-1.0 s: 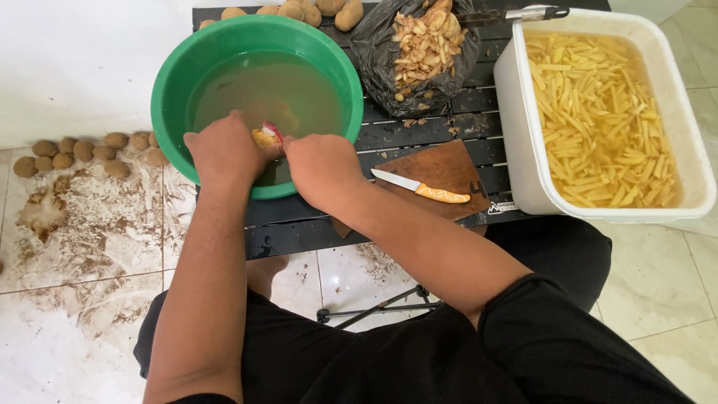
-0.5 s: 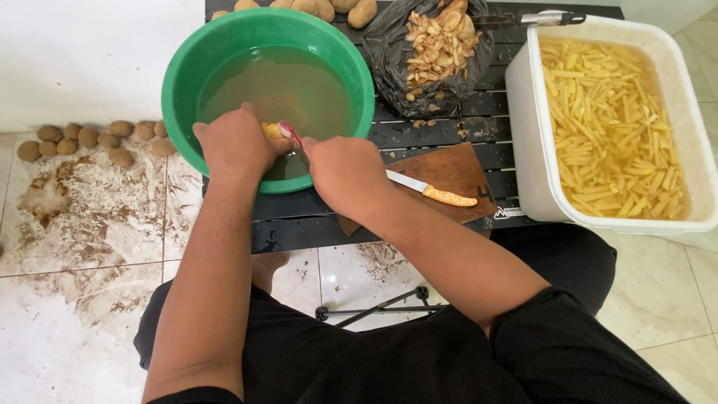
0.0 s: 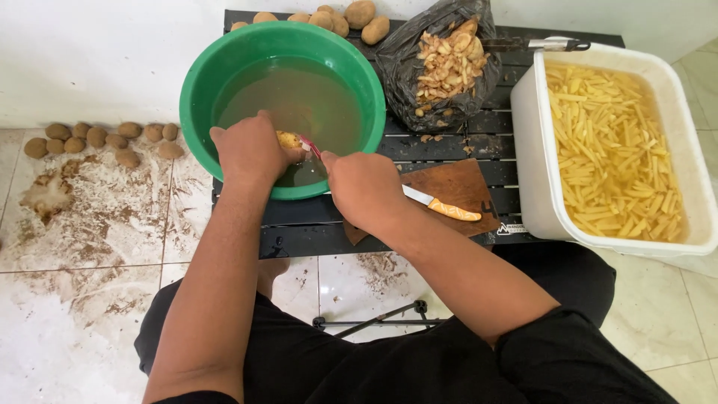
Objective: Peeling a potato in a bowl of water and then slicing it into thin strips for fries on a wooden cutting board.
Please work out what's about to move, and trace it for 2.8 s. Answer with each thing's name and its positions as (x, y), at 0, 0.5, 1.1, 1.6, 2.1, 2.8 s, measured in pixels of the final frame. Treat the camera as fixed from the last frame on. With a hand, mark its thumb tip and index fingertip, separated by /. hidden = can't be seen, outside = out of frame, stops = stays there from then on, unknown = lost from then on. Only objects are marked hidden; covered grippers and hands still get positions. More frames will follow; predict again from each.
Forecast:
pink vegetable peeler: (312, 148) (306, 144) (288, 137) (300, 137) (304, 139) (301, 151)
left hand: (307, 153)/(267, 135) (306, 156)/(266, 134) (297, 153)/(266, 133) (302, 155)/(263, 134) (304, 156)/(263, 135) (283, 167)/(260, 149)
right hand: (330, 174)/(354, 187) (321, 171)/(344, 183) (300, 154)/(321, 167) (314, 156)/(330, 169) (308, 155)/(328, 172) (329, 168)/(312, 155)

